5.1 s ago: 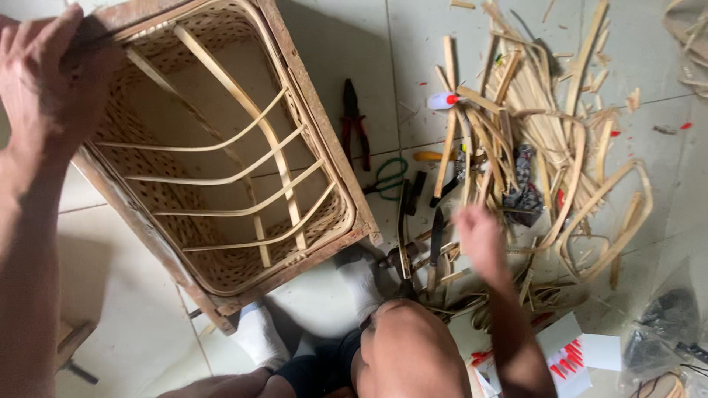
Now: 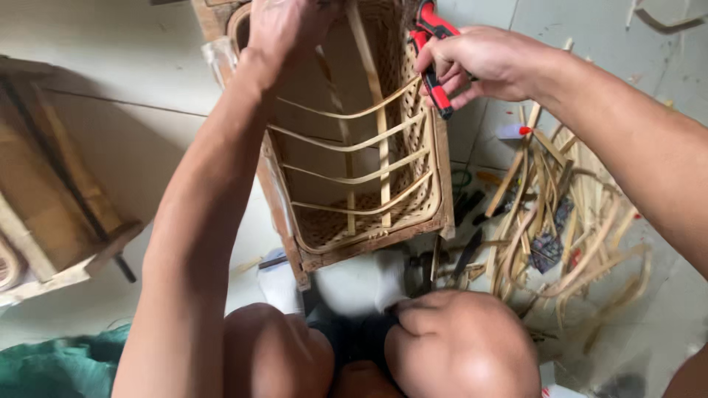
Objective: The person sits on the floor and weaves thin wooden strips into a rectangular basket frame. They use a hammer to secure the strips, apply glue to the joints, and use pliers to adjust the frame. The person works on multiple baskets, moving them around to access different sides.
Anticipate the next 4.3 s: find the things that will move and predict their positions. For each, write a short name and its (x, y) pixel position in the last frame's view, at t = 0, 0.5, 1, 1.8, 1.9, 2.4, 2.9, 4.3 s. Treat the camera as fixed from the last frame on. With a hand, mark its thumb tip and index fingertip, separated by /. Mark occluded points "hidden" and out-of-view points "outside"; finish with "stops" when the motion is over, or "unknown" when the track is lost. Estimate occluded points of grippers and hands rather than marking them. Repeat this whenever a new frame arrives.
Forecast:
woven basket in wooden frame: hidden (332, 131) (342, 135) (321, 145) (325, 145) (336, 129) (335, 127) (328, 128)
red and black pliers: (431, 50) (352, 96) (294, 94) (485, 171) (472, 174) (451, 142) stops
glue bottle with red cap: (512, 132) (512, 132) (512, 132) (512, 132) (512, 132) (512, 132) (517, 134) (304, 14)
right hand: (436, 80)/(416, 78) (369, 136)/(346, 120) (312, 116)/(305, 109) (480, 178)/(478, 191) (466, 178)/(467, 192) (485, 141)/(502, 139) (514, 124)/(524, 127) (351, 43)/(345, 8)

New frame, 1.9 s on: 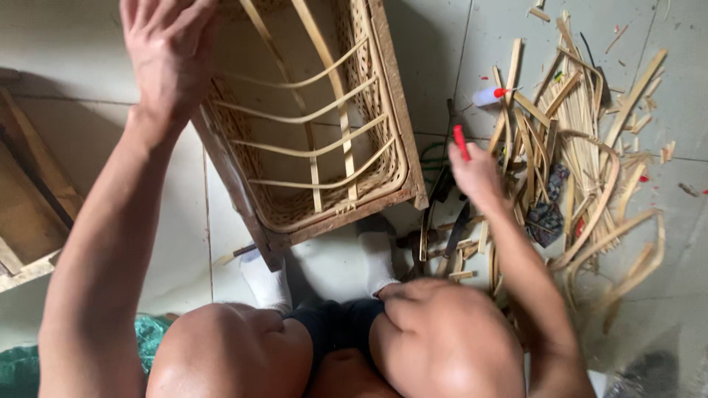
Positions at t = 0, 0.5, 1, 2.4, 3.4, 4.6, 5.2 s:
woven basket in wooden frame: (301, 111) (314, 98) (313, 96) (304, 94) (294, 89) (309, 93) (307, 95)
red and black pliers: (459, 138) (435, 106) stops
glue bottle with red cap: (488, 96) (488, 96) (504, 93) outside outside outside outside
left hand: (209, 25)/(213, 4) outside (229, 4)/outside (221, 9)/outside (214, 10)/outside (232, 6)/outside (207, 11)/outside
right hand: (455, 148)/(458, 162) (473, 109)/(491, 106) (502, 88)/(514, 91) outside outside outside outside

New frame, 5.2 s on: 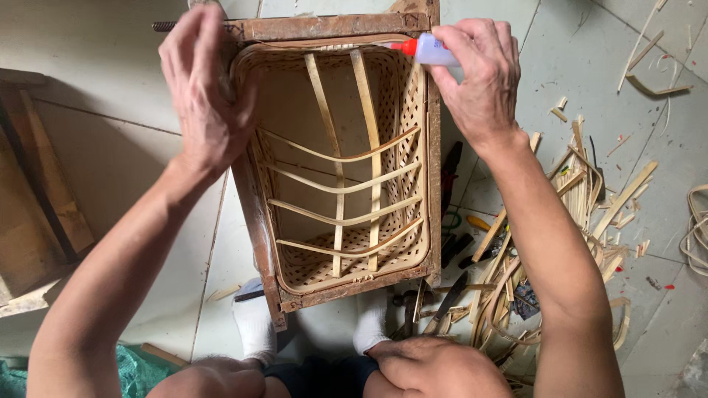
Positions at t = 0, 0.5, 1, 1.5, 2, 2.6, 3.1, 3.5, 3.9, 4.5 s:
woven basket in wooden frame: (341, 164) (340, 165) (337, 161) (336, 162) (335, 160) (334, 155) (331, 157) (329, 159) (331, 160) (330, 151)
glue bottle with red cap: (431, 50) (425, 44) (452, 46) (442, 44) (462, 54) (443, 134) (433, 126) (431, 130) (435, 145) (433, 178)
left hand: (258, 73)/(215, 18) (236, 96)/(167, 28) (233, 95)/(160, 29) (230, 100)/(164, 29) (226, 99)/(164, 29) (221, 97)/(163, 27) (221, 93)/(195, 36) (221, 95)/(193, 38) (223, 96)/(194, 41) (221, 83)/(199, 55)
right hand: (435, 64)/(439, 40) (433, 56)/(434, 31) (453, 57)/(457, 36) (456, 54)/(455, 35) (465, 65)/(472, 45) (442, 133)/(442, 125) (432, 125)/(431, 131) (431, 130)/(431, 137) (436, 142)/(434, 146) (434, 174)/(432, 177)

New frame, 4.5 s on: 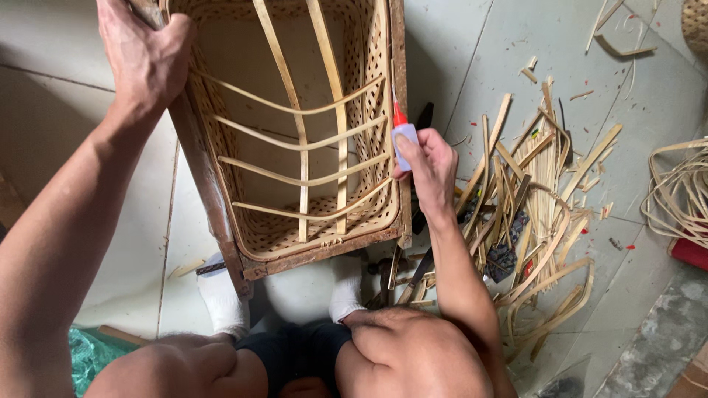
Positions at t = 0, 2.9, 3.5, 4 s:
woven basket in wooden frame: (295, 116) (309, 153) (305, 149) (316, 149)
glue bottle with red cap: (404, 142) (412, 226) (405, 224) (392, 229)
left hand: (164, 34)/outside (217, 182)/(178, 113) (246, 241)/(223, 199) (255, 243)/(227, 198)
right hand: (403, 136)/(403, 141) (408, 237)/(417, 217) (410, 229)/(412, 214) (401, 233)/(397, 219)

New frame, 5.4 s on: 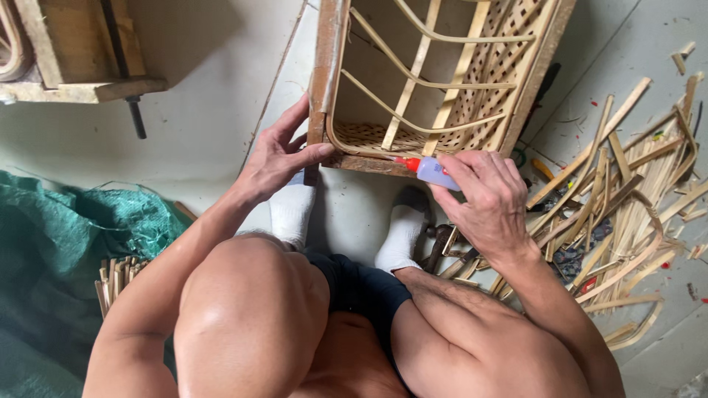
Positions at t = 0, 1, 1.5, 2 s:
woven basket in wooden frame: (437, 55) (434, 49) (438, 42) (441, 38)
glue bottle with red cap: (434, 170) (403, 165) (391, 165) (369, 84)
right hand: (439, 183)/(444, 158) (407, 176)/(411, 154) (396, 180)/(400, 156) (388, 71)/(370, 57)

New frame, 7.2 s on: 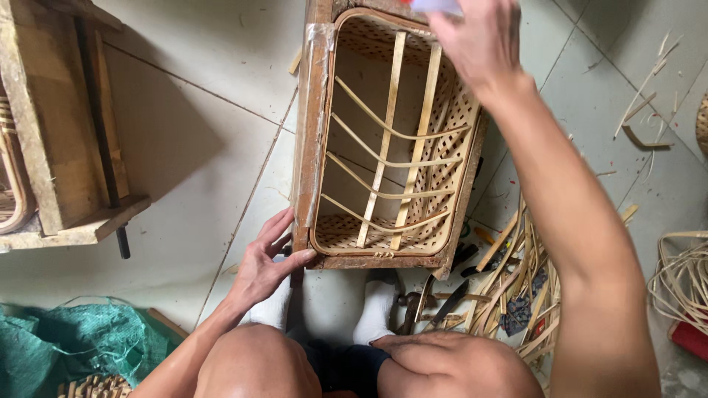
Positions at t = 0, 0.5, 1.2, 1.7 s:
glue bottle with red cap: (434, 6) (426, 29) (451, 36) (500, 47)
right hand: (432, 21)/(438, 5) (433, 41)/(437, 17) (459, 48)/(462, 30) (501, 55)/(511, 39)

